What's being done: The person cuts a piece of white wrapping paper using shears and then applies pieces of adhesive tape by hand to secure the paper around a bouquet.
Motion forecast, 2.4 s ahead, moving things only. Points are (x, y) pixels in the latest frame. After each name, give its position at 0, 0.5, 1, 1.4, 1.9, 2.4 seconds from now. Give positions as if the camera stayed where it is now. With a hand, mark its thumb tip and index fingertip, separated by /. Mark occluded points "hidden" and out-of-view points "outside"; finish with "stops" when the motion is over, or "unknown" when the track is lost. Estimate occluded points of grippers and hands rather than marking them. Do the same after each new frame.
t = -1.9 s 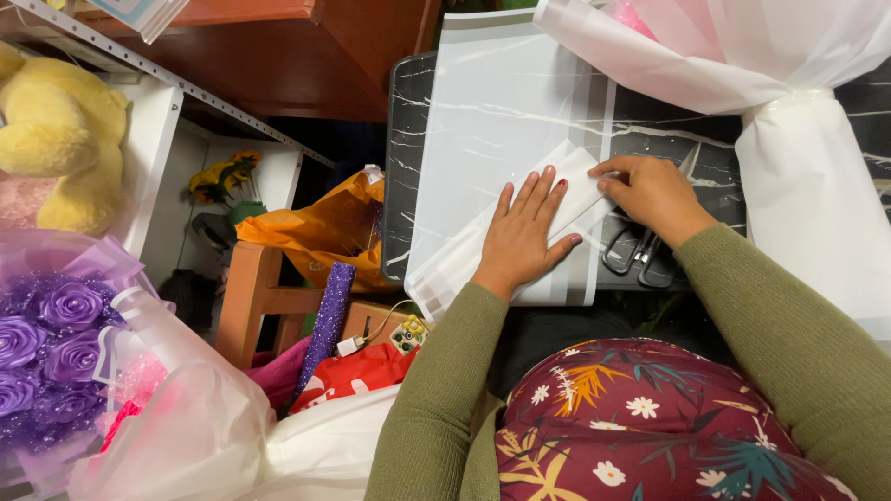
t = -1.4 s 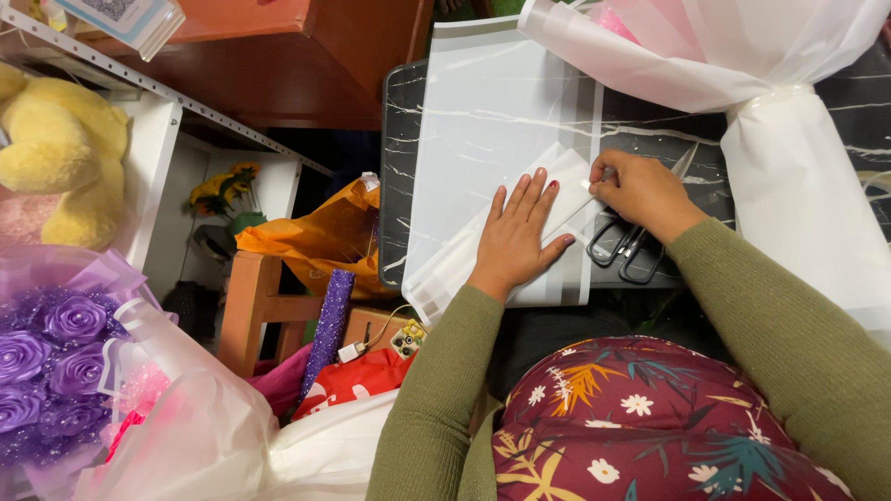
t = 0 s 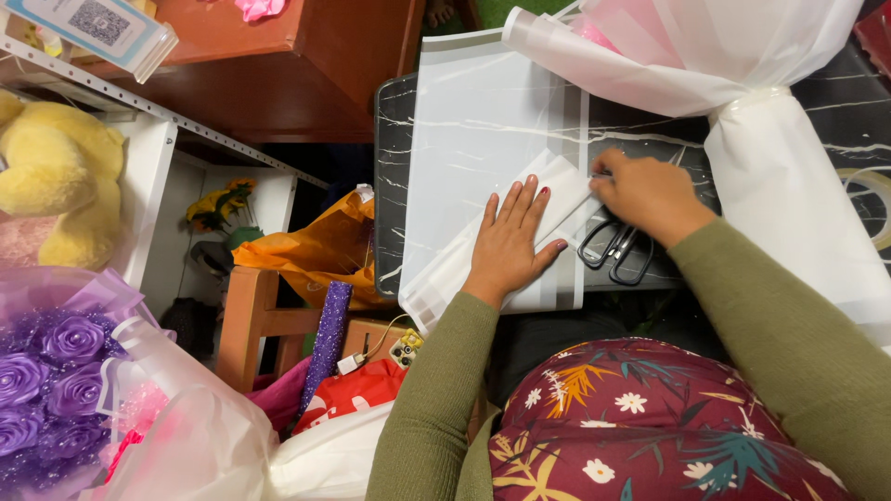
right hand: (598, 183)/(603, 172) (591, 197)/(591, 182) (588, 193)/(588, 192) (589, 190)/(585, 192) (590, 191)/(597, 185) (590, 224)/(595, 211)

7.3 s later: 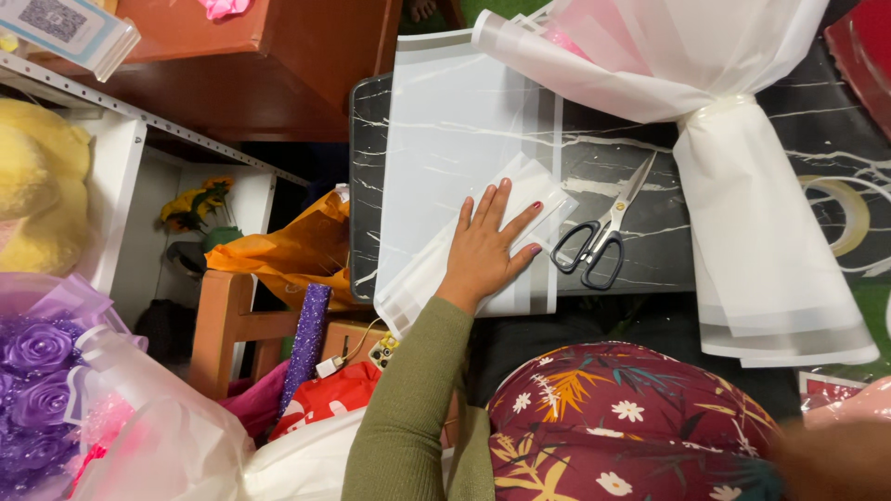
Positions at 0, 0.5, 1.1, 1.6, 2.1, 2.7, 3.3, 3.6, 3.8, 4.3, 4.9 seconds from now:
right hand: (794, 437)/(744, 435) (530, 154)/(520, 148) (526, 163)/(516, 136) (532, 159)/(533, 152) (529, 165)/(528, 165) (533, 161)/(527, 162) (532, 145)/(536, 153) (533, 145)/(538, 154) (533, 145)/(538, 153) (536, 156)/(543, 147) (514, 201)/(514, 157)

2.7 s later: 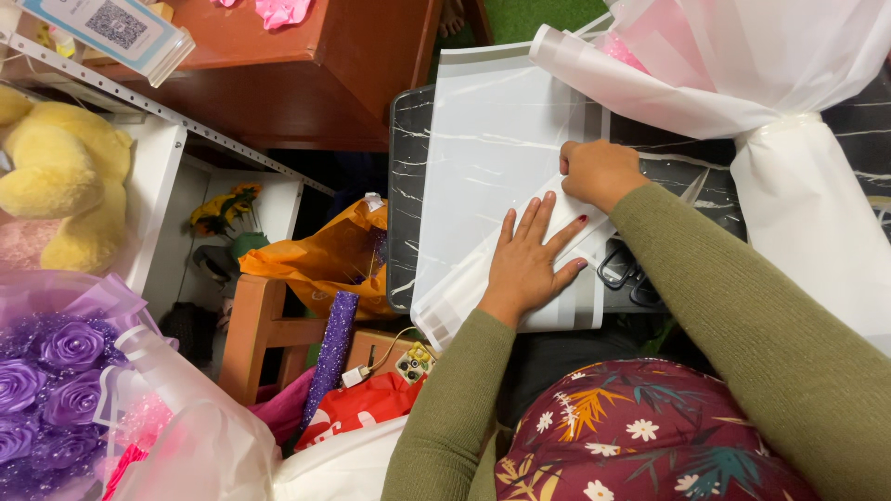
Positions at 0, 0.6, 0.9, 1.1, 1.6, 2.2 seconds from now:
right hand: (576, 177)/(569, 177) (575, 160)/(578, 169) (575, 161)/(579, 170) (575, 161)/(579, 169) (581, 172)/(588, 163) (559, 216)/(559, 172)

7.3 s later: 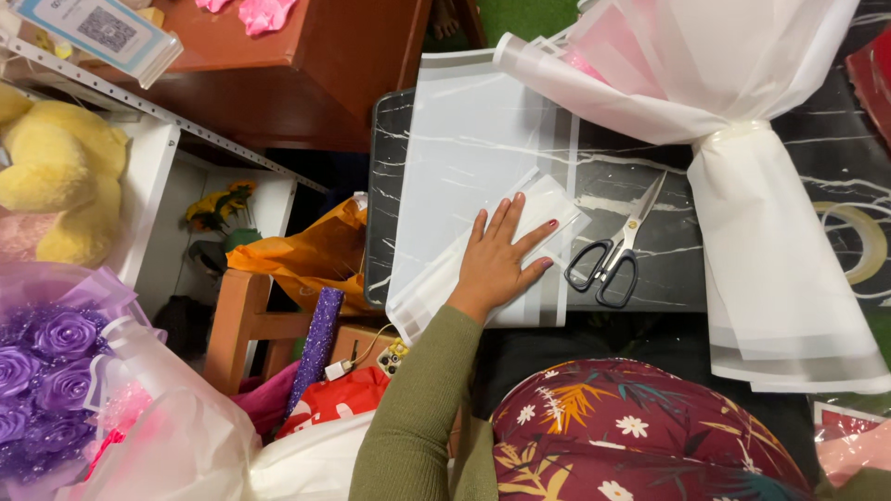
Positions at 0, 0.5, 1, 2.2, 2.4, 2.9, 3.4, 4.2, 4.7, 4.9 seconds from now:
piece of clear tape: hidden (588, 241) (571, 187) (570, 204) (566, 206) (565, 204) (560, 194) hidden hidden hidden

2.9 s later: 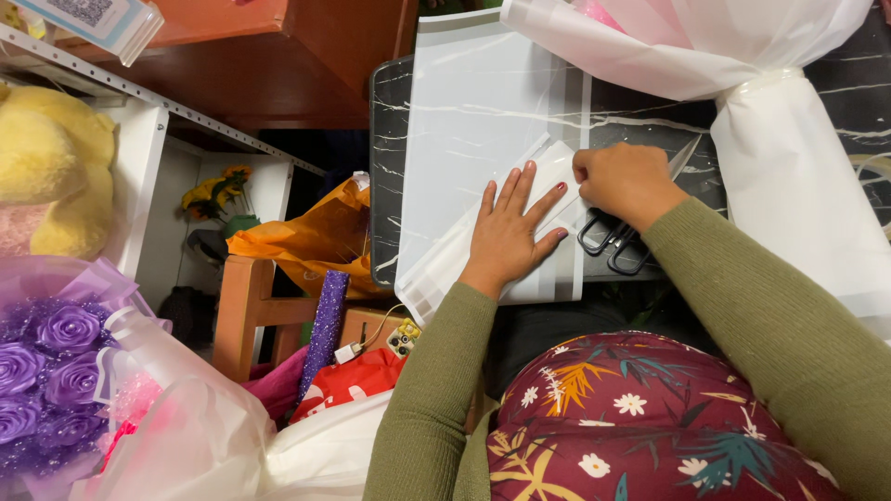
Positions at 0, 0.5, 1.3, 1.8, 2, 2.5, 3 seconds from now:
right hand: (588, 181)/(585, 183) (592, 177)/(589, 175) (527, 223)/(529, 162) (525, 222)/(529, 158) (525, 222)/(529, 157) (573, 176)/(580, 126) (589, 172)/(597, 134)

